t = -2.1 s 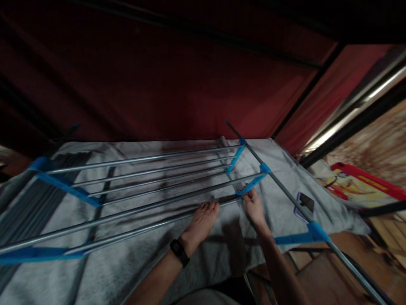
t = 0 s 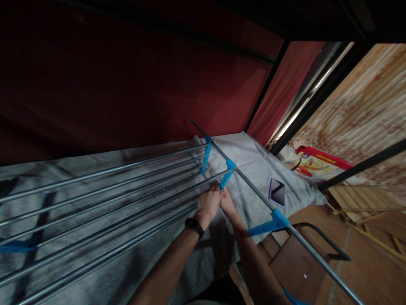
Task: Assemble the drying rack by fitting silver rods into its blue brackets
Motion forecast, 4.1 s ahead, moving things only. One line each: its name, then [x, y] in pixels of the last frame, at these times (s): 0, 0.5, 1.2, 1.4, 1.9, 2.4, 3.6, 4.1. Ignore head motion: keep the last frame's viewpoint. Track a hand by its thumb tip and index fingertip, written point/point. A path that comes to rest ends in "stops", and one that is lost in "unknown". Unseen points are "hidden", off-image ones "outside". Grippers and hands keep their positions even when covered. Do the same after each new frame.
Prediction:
drying rack with blue brackets: [147, 199] [146, 200] [145, 199] [145, 200] [143, 199] [138, 203] hidden [155, 200]
silver rod: [151, 232] [150, 234] [149, 232] [148, 232] [145, 234] [149, 239] [155, 231] [159, 231]
left hand: [222, 192]/[219, 189] [221, 192]/[218, 191] [217, 192]/[218, 190] [218, 192]/[218, 191] [218, 192]/[218, 189] [151, 258]/[157, 245] unknown
right hand: [217, 192]/[214, 187] [217, 192]/[215, 188] [216, 192]/[214, 187] [216, 192]/[214, 187] [215, 191]/[214, 188] [219, 206]/[223, 201] [152, 242]/[145, 243] [157, 237]/[153, 238]

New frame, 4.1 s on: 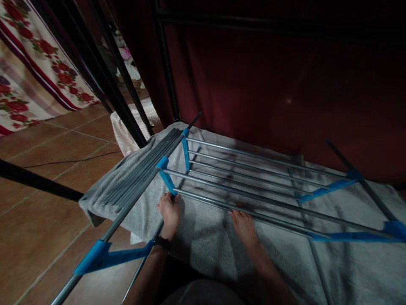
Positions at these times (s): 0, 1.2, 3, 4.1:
drying rack with blue brackets: [242, 186] [242, 184] hidden [234, 178]
silver rod: [235, 211] [234, 210] [232, 204] [227, 203]
left hand: [175, 197]/[177, 198] [176, 198]/[177, 198] [238, 211]/[246, 208] [230, 210]/[239, 208]

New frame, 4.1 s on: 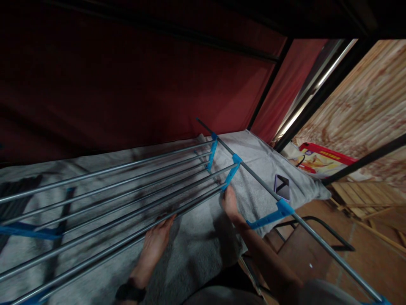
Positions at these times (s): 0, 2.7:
silver rod: [160, 223] [153, 235]
left hand: [167, 225]/[175, 215] [91, 293]/[94, 284]

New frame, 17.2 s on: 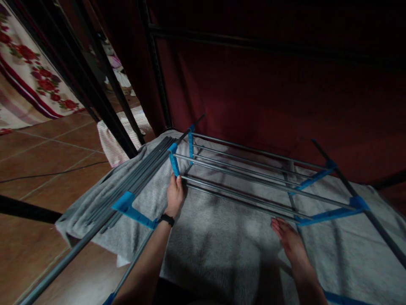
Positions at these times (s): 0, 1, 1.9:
left hand: [179, 178]/[180, 174] [182, 192]/[174, 182] unknown
right hand: [279, 225]/[278, 221] [266, 235]/[265, 223] [264, 235]/[263, 223]

